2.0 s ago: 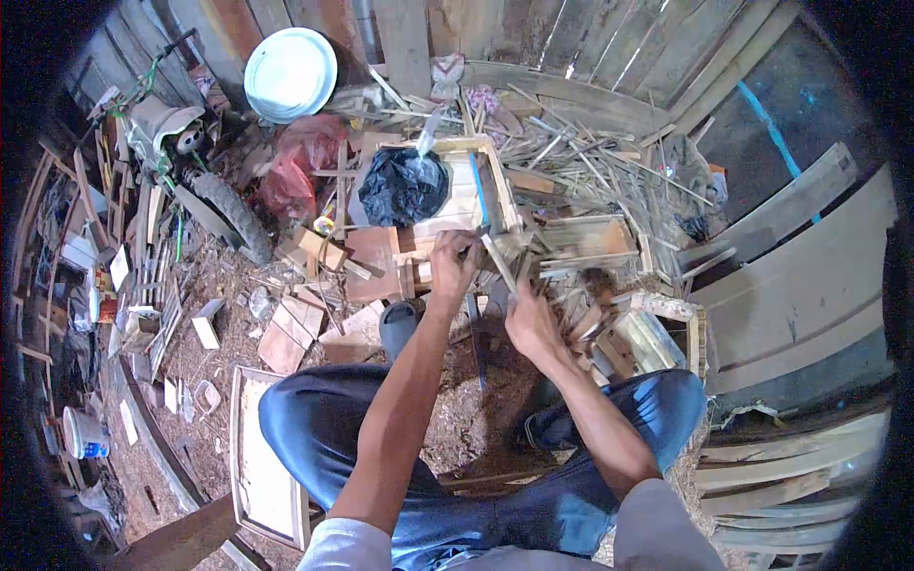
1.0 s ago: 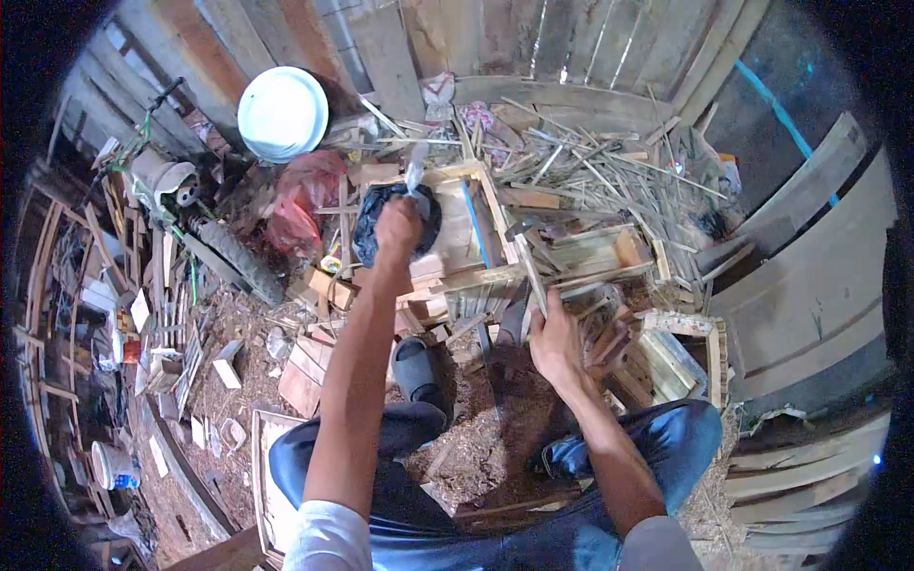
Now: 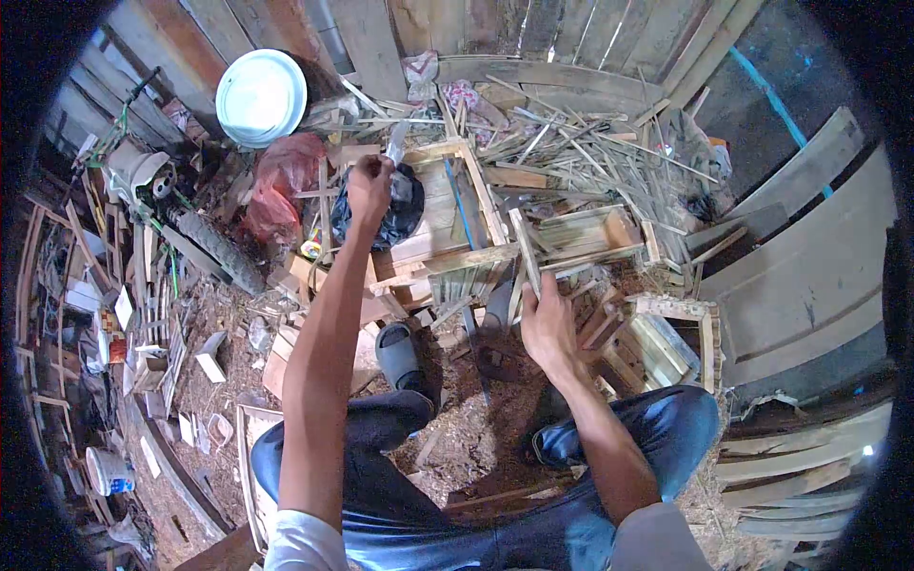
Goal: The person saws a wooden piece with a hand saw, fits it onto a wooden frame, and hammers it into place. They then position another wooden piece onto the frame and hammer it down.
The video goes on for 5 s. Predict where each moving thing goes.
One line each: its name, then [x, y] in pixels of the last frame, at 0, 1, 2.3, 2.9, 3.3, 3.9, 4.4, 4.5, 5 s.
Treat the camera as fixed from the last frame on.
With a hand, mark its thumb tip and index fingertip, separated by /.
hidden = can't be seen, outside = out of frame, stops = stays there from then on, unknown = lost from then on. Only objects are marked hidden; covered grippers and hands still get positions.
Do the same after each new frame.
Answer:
wooden-handled hammer: [528, 256] [510, 281] [545, 287] [543, 280] [540, 277] [547, 278] [560, 282] [570, 279] [558, 283]
small metal nail: [383, 160] [493, 314] hidden hidden hidden hidden [493, 250] stops
left hand: [389, 156]/[386, 159] [491, 312]/[493, 313] [498, 238]/[494, 226] [483, 253]/[497, 237] [488, 255]/[497, 239] [491, 249]/[495, 237] [495, 249]/[489, 240] [498, 247]/[487, 239] [502, 251]/[494, 242]
right hand: [529, 283]/[539, 283] [505, 307]/[507, 307] [538, 294]/[545, 302] [538, 288]/[545, 290] [536, 287]/[542, 289] [542, 295]/[548, 293] [558, 292]/[561, 296] [565, 289]/[567, 291] [553, 303]/[559, 304]

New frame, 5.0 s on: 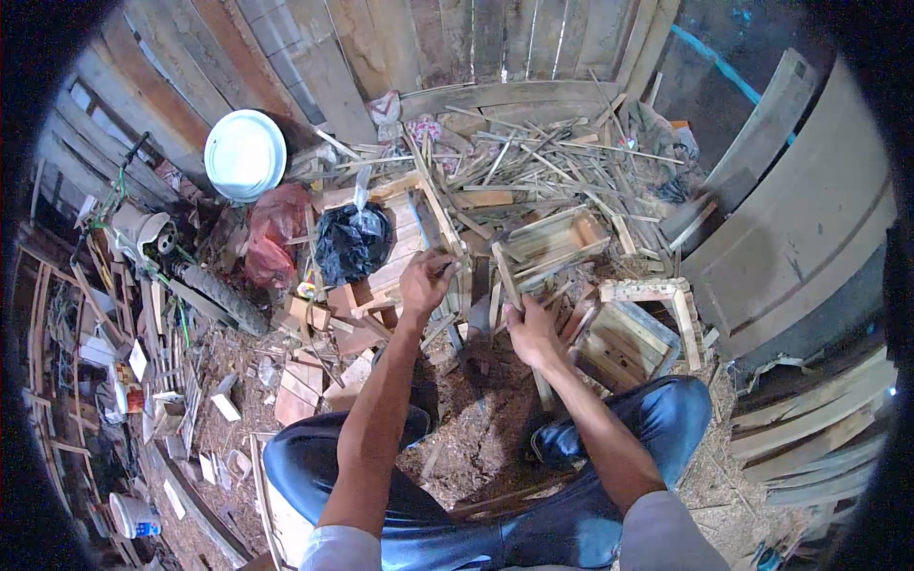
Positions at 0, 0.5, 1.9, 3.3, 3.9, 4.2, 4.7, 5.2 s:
wooden-handled hammer: [510, 284] [488, 290] [483, 287] [486, 286] [478, 283] [480, 278] [478, 282] [486, 286]
right hand: [507, 302]/[516, 303] [491, 315]/[504, 308] [492, 309]/[503, 307] stops

